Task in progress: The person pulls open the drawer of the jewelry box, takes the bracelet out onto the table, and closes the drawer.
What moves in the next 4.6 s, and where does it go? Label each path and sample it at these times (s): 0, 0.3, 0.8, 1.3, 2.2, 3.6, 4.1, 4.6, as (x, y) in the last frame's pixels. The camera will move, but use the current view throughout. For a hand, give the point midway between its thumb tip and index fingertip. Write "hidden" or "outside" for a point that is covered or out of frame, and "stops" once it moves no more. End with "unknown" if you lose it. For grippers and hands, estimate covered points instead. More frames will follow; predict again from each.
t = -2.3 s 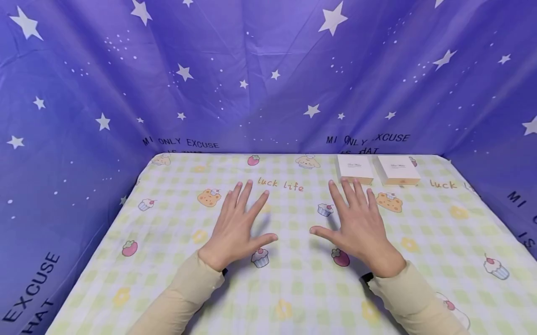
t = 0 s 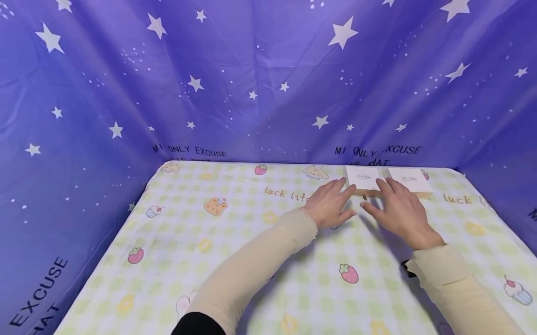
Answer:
white jewelry box with drawer: (363, 180) (363, 180) (363, 180) (366, 179) (365, 180) (354, 181) (349, 181) (343, 182)
right hand: (379, 192) (381, 186) (382, 189) (391, 192) (379, 193) (370, 194) (363, 194) (357, 194)

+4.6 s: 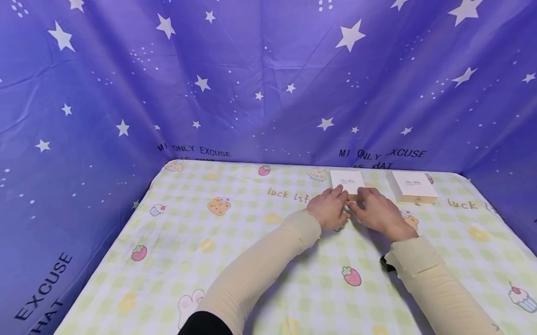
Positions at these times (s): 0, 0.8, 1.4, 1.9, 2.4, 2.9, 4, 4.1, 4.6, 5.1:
white jewelry box with drawer: (347, 184) (340, 185) (335, 185) (331, 187) (327, 187) (322, 187) (315, 190) (314, 189) (309, 190) (306, 190)
left hand: (355, 204) (348, 206) (344, 209) (339, 209) (336, 209) (331, 211) (323, 211) (322, 210) (318, 212) (315, 212)
right hand: (361, 197) (354, 199) (349, 199) (346, 200) (342, 200) (337, 201) (329, 203) (328, 203) (324, 204) (321, 204)

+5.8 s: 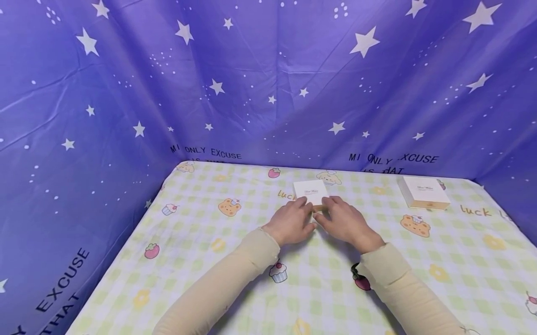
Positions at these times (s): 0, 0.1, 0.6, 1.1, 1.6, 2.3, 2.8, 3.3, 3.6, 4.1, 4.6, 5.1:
white jewelry box with drawer: (311, 194) (310, 193) (306, 195) (302, 196) (299, 196) (294, 197) (291, 198) (288, 198) (287, 198) (284, 199) stops
right hand: (326, 208) (325, 208) (321, 209) (317, 211) (313, 212) (308, 213) (306, 213) (302, 214) (301, 214) (298, 214) stops

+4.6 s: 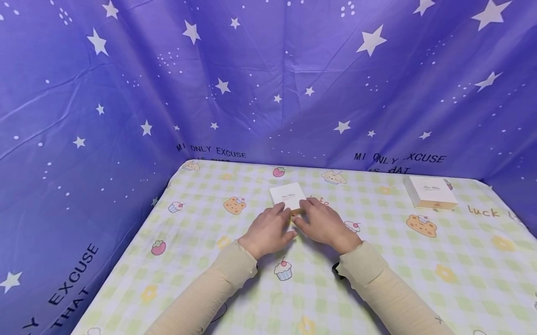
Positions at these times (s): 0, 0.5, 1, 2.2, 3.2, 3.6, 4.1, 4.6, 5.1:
white jewelry box with drawer: (289, 198) (285, 198) (282, 199) (285, 200) (284, 199) (284, 200) (282, 202) (281, 203) (278, 205)
left hand: (300, 224) (297, 224) (295, 224) (280, 191) (280, 193) (280, 197) (277, 198) (276, 207) (274, 206)
right hand: (303, 213) (300, 212) (298, 212) (296, 218) stops

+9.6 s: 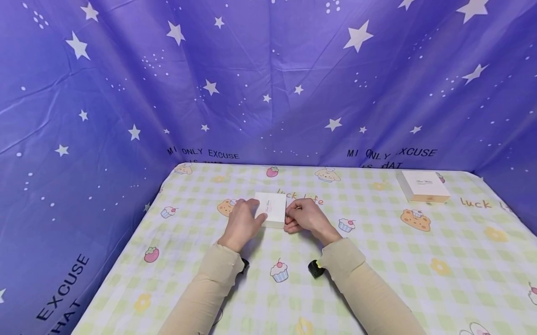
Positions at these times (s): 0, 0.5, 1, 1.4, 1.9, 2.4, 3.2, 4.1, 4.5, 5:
right hand: (294, 214) (295, 213) (296, 212) (297, 212) (298, 212) (299, 213) (302, 213) (307, 214) stops

